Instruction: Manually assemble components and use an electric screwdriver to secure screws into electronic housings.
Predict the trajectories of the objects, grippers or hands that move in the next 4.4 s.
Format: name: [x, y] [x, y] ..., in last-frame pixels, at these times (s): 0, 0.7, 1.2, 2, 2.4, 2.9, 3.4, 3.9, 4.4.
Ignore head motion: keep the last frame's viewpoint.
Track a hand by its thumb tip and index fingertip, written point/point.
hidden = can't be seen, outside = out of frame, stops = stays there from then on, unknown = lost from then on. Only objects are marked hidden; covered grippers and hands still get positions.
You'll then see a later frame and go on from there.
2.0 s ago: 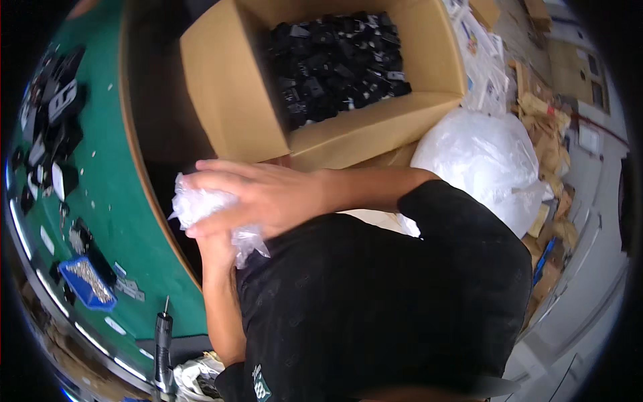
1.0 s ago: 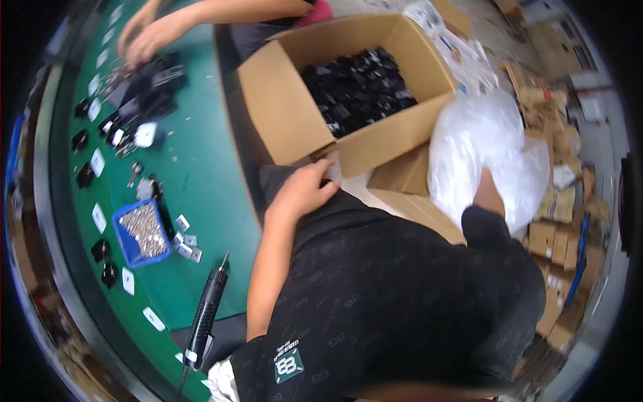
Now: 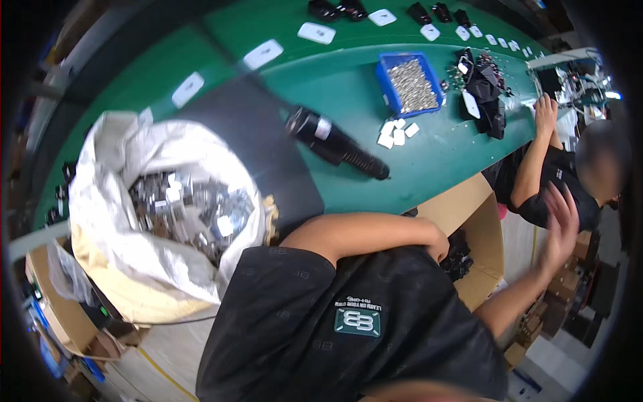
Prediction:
black electric screwdriver: [337, 144] [493, 115] [506, 125] [472, 76] [467, 73] [464, 73] [465, 76] [488, 63] [480, 43]
black electronic housing: hidden hidden hidden outside outside outside [297, 12] [294, 17] [335, 85]
small metal plate: hidden hidden hidden [332, 125] [325, 126] [315, 62] [290, 10] [292, 14] hidden
left hand: [433, 267]/[435, 260] [389, 167]/[382, 153] [403, 127]/[390, 105] [344, 135]/[332, 120] [331, 140]/[321, 130] [310, 75]/[300, 73] [284, 17]/[276, 16] [284, 16]/[280, 8] [355, 95]/[357, 44]
right hand: [551, 221]/[561, 196] [496, 141]/[473, 78] [495, 140]/[488, 96] [458, 99]/[446, 61] [450, 99]/[441, 64] [447, 98]/[435, 70] [441, 99]/[431, 74] [487, 89]/[467, 37] [481, 48]/[477, 14]

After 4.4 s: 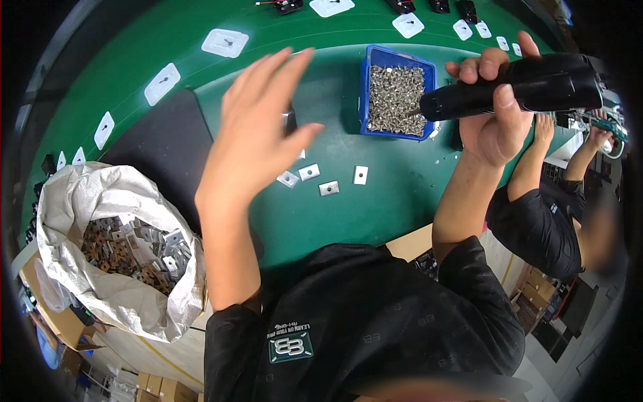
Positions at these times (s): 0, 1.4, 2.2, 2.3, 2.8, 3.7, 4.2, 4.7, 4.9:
black electric screwdriver: [510, 89] [502, 111] [511, 120] [509, 127] [506, 154] [374, 89] [355, 83] [351, 79] [335, 86]
blue tray of screws: [397, 94] [365, 90] stops
left hand: [308, 124]/[315, 55] [376, 125]/[374, 107] [379, 113]/[374, 107] [379, 122]/[373, 111] [365, 157]/[347, 145] [287, 160]/[270, 92] [293, 152]/[285, 96] stops
right hand: [509, 98]/[518, 38] [525, 128]/[551, 62] [571, 166]/[580, 117] [575, 179]/[581, 127] [579, 215]/[584, 161] [368, 91]/[392, 5] [353, 85]/[377, 5] [368, 89]/[384, 13] [351, 105]/[367, 50]

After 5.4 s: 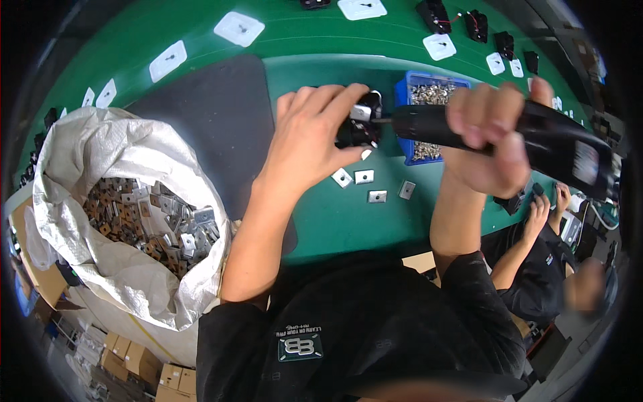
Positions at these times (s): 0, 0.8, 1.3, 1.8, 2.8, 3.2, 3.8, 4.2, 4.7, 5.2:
black electric screwdriver: [507, 131] [530, 101] [552, 116] [553, 117] [538, 130] [538, 144] [535, 156] [509, 131] [465, 108] [470, 121]
black electronic housing: [360, 120] [333, 29] stops
black electronic housing: [314, 2] [314, 2] [314, 2] outside [339, 116] [341, 110] [346, 97] [346, 97] [347, 117] [345, 113]
small metal plate: [361, 113] [332, 23] stops
small metal plate: [366, 154] [366, 154] [353, 137] outside [338, 106] [340, 107] [342, 108] stops
left hand: [356, 142]/[364, 88] [374, 126]/[385, 87] [350, 144]/[350, 131] outside [335, 110]/[331, 93] [394, 145]/[401, 109] [410, 152]/[401, 141] [364, 156]/[356, 80] [350, 142]/[347, 87] [351, 139]/[349, 86]
right hand: [512, 147]/[542, 66] [507, 58]/[521, 34] [563, 116]/[568, 60] [549, 116]/[547, 50] [579, 156]/[573, 68] [587, 175]/[586, 96] [582, 212]/[596, 127] [551, 167]/[558, 72] [484, 115]/[501, 51] [429, 131]/[468, 81]

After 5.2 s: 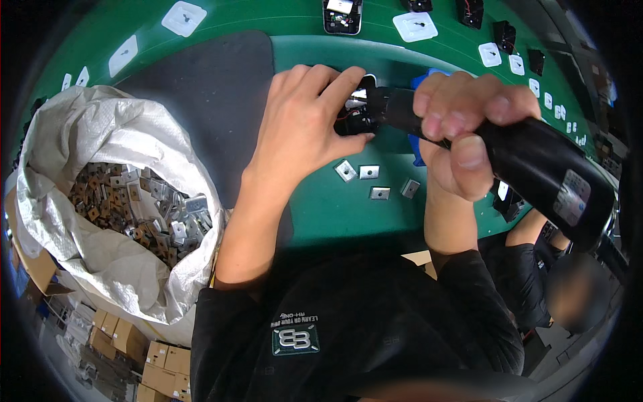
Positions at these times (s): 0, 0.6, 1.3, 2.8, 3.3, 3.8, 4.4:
black electric screwdriver: [497, 141] [574, 154] [572, 129] [548, 133] [550, 139] [556, 169] [560, 214]
black electronic housing: [355, 106] outside hidden [322, 17] stops
black electronic housing: [417, 4] [417, 4] outside [355, 118] [355, 118] [355, 117] [362, 115]
small metal plate: [357, 97] outside hidden [332, 8] stops
small metal plate: [346, 171] [346, 171] [346, 171] [331, 149] [348, 110] [354, 106] [354, 109]
left hand: [357, 132]/[361, 76] [270, 8]/outside outside [328, 157]/[323, 147] [346, 115]/[345, 97] [351, 107]/[347, 88] [392, 153]/[399, 110]
right hand: [452, 143]/[502, 98] [580, 147]/[593, 95] [561, 135]/[588, 101] [589, 140]/[580, 114] [586, 141]/[582, 109] [601, 202]/[613, 142] [594, 260]/[621, 199]

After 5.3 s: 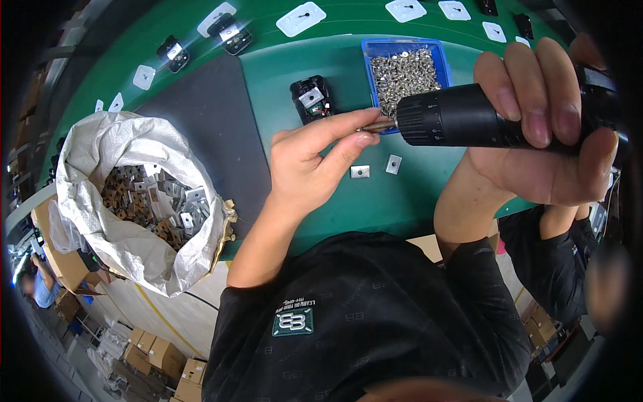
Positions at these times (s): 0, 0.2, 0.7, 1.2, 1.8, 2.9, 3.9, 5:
black electric screwdriver: [504, 116] [498, 111] [494, 107] [481, 98] [389, 59] [373, 67] [481, 30] [527, 61]
black electronic housing: [312, 99] [312, 99] [312, 99] [312, 99] [313, 104] [312, 103] [312, 15] [312, 15]
small metal plate: [311, 97] [311, 97] [311, 97] [311, 97] [312, 99] [318, 92] [321, 13] [321, 13]
small metal plate: [343, 153] [343, 153] [343, 153] [343, 153] [343, 153] [343, 153] [343, 153] [309, 68]
left hand: [368, 136]/[372, 113] [366, 133]/[370, 107] [369, 135]/[374, 100] [362, 130]/[370, 84] [319, 136]/[307, 74] [327, 128]/[318, 74] [326, 49]/outside [303, 76]/[297, 68]

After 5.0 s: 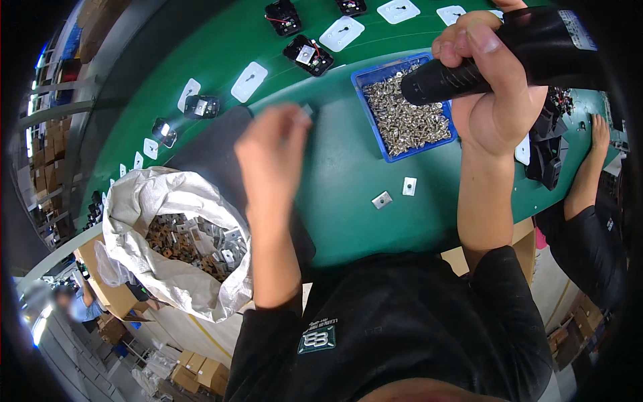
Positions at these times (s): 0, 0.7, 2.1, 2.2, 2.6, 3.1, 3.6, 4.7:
black electric screwdriver: [502, 58] [512, 46] [473, 102] [475, 105] [469, 115] [452, 120] [428, 126] [366, 115]
black electronic housing: [282, 17] [272, 20] [331, 161] [331, 161] hidden hidden hidden [330, 152]
small metal plate: [305, 112] [272, 17] hidden hidden hidden hidden hidden [301, 154]
left hand: [302, 121]/[295, 114] [266, 21]/[261, 16] [361, 148]/[342, 123] [370, 147]/[354, 125] [377, 143]/[371, 133] [370, 147]/[363, 140] [354, 155]/[346, 146] [342, 175]/[319, 125]
right hand: [472, 17]/outside [447, 21]/outside [568, 99]/[533, 22] [571, 102]/[538, 27] [583, 141]/[552, 47] [552, 139]/[506, 15] [506, 141]/[464, 10] [377, 116]/[348, 39]

